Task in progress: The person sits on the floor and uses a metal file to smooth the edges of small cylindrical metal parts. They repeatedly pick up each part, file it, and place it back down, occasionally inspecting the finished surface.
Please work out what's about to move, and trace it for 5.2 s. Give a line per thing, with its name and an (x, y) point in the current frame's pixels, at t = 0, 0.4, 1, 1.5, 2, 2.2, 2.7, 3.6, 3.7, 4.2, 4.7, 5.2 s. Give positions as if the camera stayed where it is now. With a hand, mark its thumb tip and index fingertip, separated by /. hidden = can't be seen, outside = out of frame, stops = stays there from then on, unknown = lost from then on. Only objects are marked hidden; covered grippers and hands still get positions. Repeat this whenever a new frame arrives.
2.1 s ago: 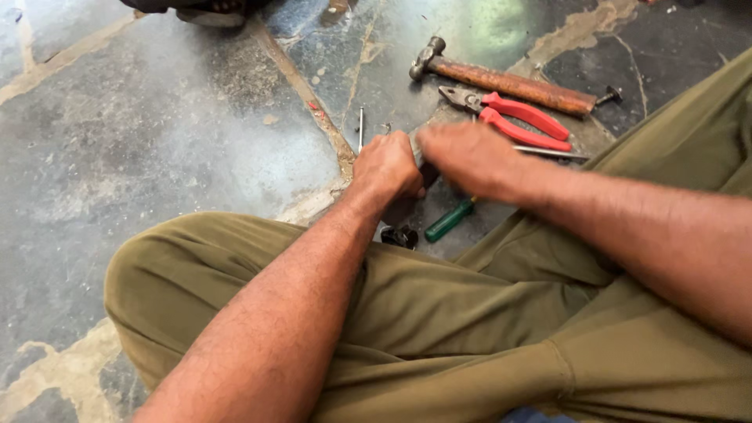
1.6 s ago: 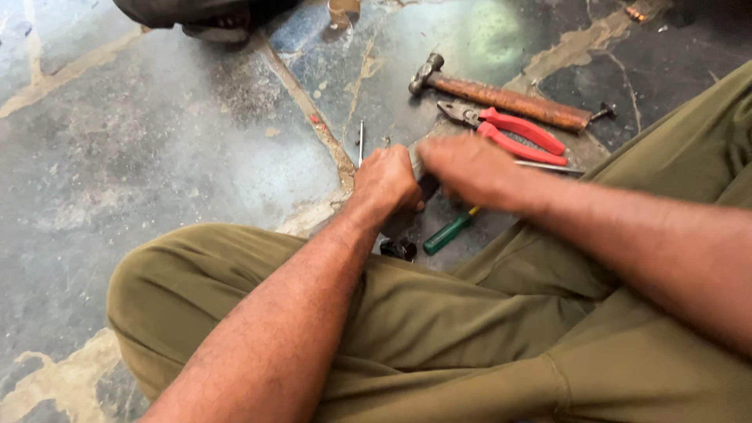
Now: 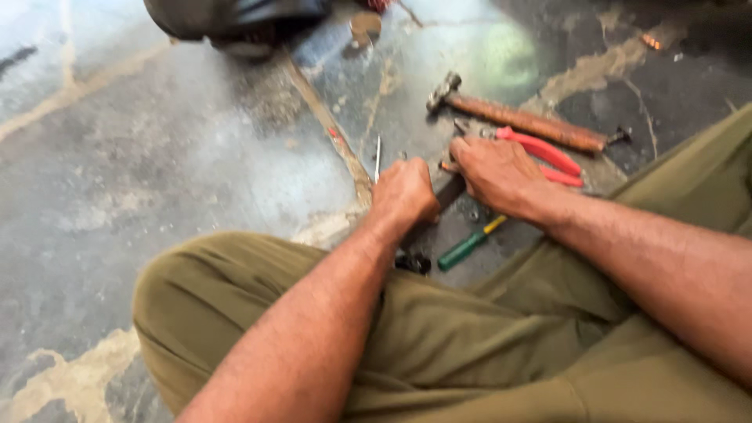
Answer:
right hand: (467, 167)/(467, 159) (464, 166)/(474, 160) (444, 183)/(455, 174) (444, 183)/(459, 171) (449, 185)/(463, 178) (450, 172)/(468, 166) (451, 188)/(449, 173) (458, 173)/(472, 168) (457, 191)/(456, 175) (463, 174)/(470, 169) (452, 175)/(468, 167) (449, 179)/(466, 174)

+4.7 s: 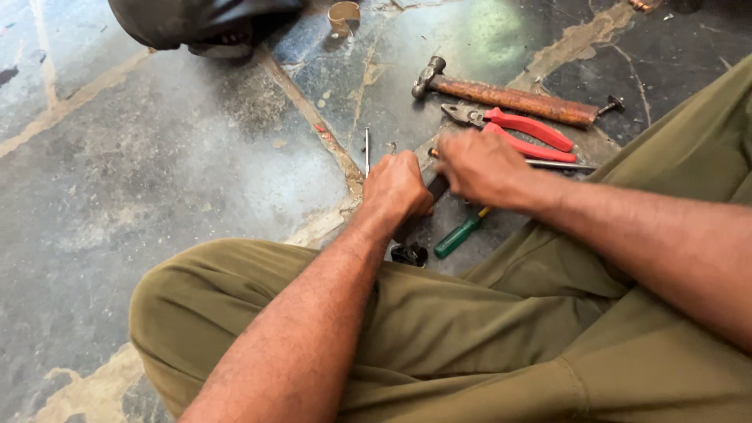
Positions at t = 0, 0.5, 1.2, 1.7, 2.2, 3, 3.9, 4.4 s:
right hand: (439, 161)/(456, 152) (438, 166)/(454, 159) (437, 175)/(451, 166) (444, 183)/(444, 167) (445, 161)/(460, 156) (444, 165)/(459, 158) (438, 184)/(439, 169) (443, 164)/(460, 157)

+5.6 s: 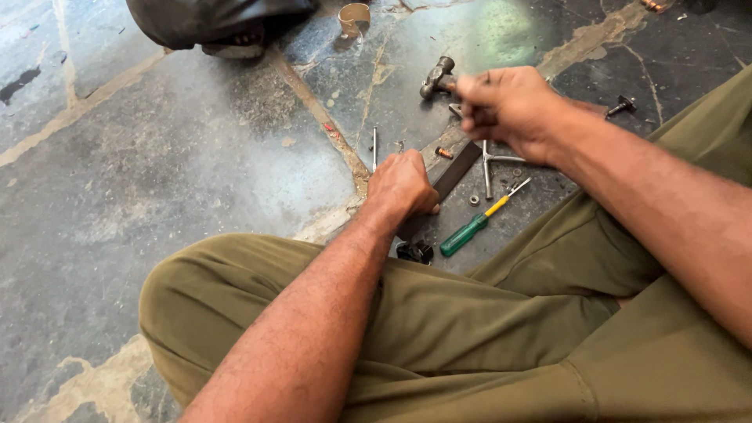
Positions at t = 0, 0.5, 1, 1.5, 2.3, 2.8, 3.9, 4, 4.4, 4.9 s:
left hand: (432, 204)/(416, 181) (431, 202)/(416, 176) (428, 195)/(418, 177) (432, 201)/(417, 177) (430, 200)/(417, 181) (429, 201)/(416, 178) (429, 203)/(413, 178) (423, 191)/(414, 175) (426, 199)/(413, 179) (423, 192)/(414, 177)
right hand: (458, 85)/(465, 102) (445, 169)/(453, 157) (451, 160)/(459, 154) (453, 166)/(448, 154) (457, 154)/(474, 148) (452, 164)/(455, 151) (450, 173)/(449, 158) (440, 184)/(441, 166) (447, 180)/(445, 166) (436, 189)/(438, 170)

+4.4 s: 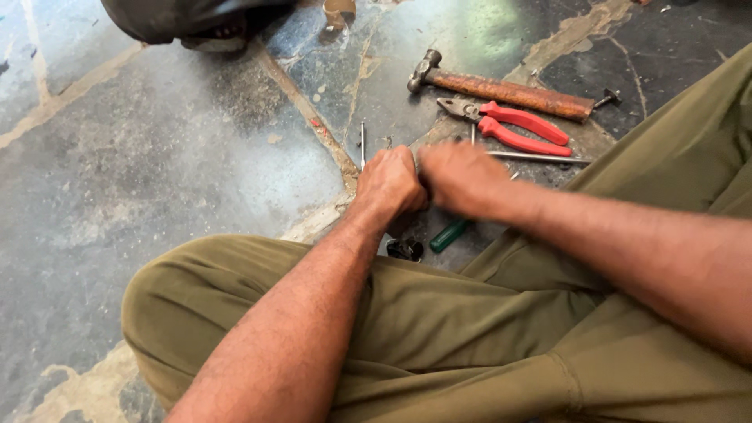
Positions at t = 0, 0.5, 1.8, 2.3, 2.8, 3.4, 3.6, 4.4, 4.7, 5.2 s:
small cylindrical copper part: hidden hidden outside (449, 96) (440, 144) hidden hidden (438, 145) hidden hidden
right hand: (439, 177)/(436, 164) (428, 187)/(429, 167) outside/(480, 13) (440, 155)/(442, 144) (443, 157)/(447, 145) (436, 165)/(445, 158) (438, 156)/(452, 152) (436, 167)/(449, 160) (432, 164)/(445, 156) (431, 165)/(439, 158)

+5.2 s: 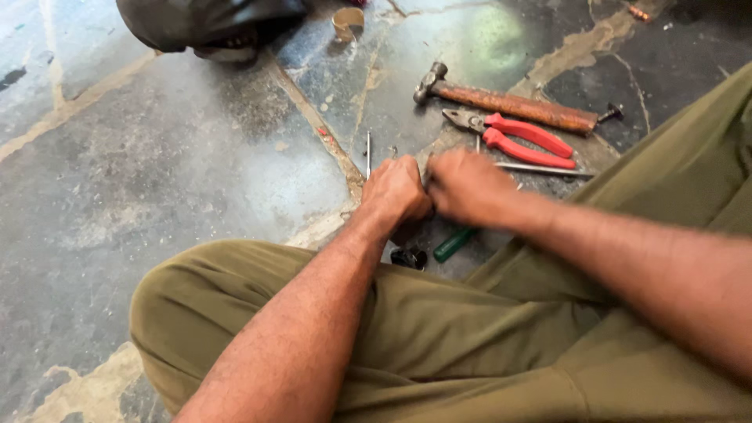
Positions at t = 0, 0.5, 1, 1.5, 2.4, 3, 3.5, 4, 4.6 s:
right hand: (434, 171)/(443, 164) (443, 167)/(457, 163) (442, 167)/(453, 159) (442, 167)/(452, 162) (438, 176)/(443, 167) (445, 169)/(454, 166) (441, 173)/(449, 166) (448, 165)/(458, 160) (437, 175)/(442, 170)

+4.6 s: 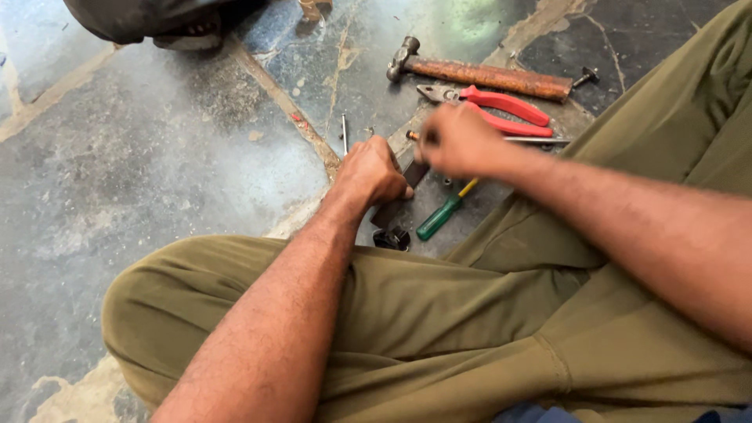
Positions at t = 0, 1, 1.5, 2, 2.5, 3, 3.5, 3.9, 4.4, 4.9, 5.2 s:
small cylindrical copper part: hidden hidden (448, 100) (426, 121) (424, 116) (411, 83) (427, 91) (422, 94) (425, 91) hidden hidden
left hand: (407, 192)/(391, 175) (408, 192)/(390, 173) (426, 150)/(407, 130) (425, 129)/(417, 96) (422, 126)/(414, 103) (414, 96)/(405, 74) (419, 97)/(419, 78) (412, 102)/(414, 83) (425, 102)/(410, 77) stops
right hand: (415, 159)/(420, 154) (411, 97)/(417, 108) (446, 116)/(444, 107) (432, 117)/(431, 118) (425, 107)/(425, 106) (428, 61)/(424, 73) (420, 72)/(422, 71) (422, 71)/(420, 75) (422, 75)/(420, 76) (417, 78)/(419, 78) (417, 83)/(419, 78)

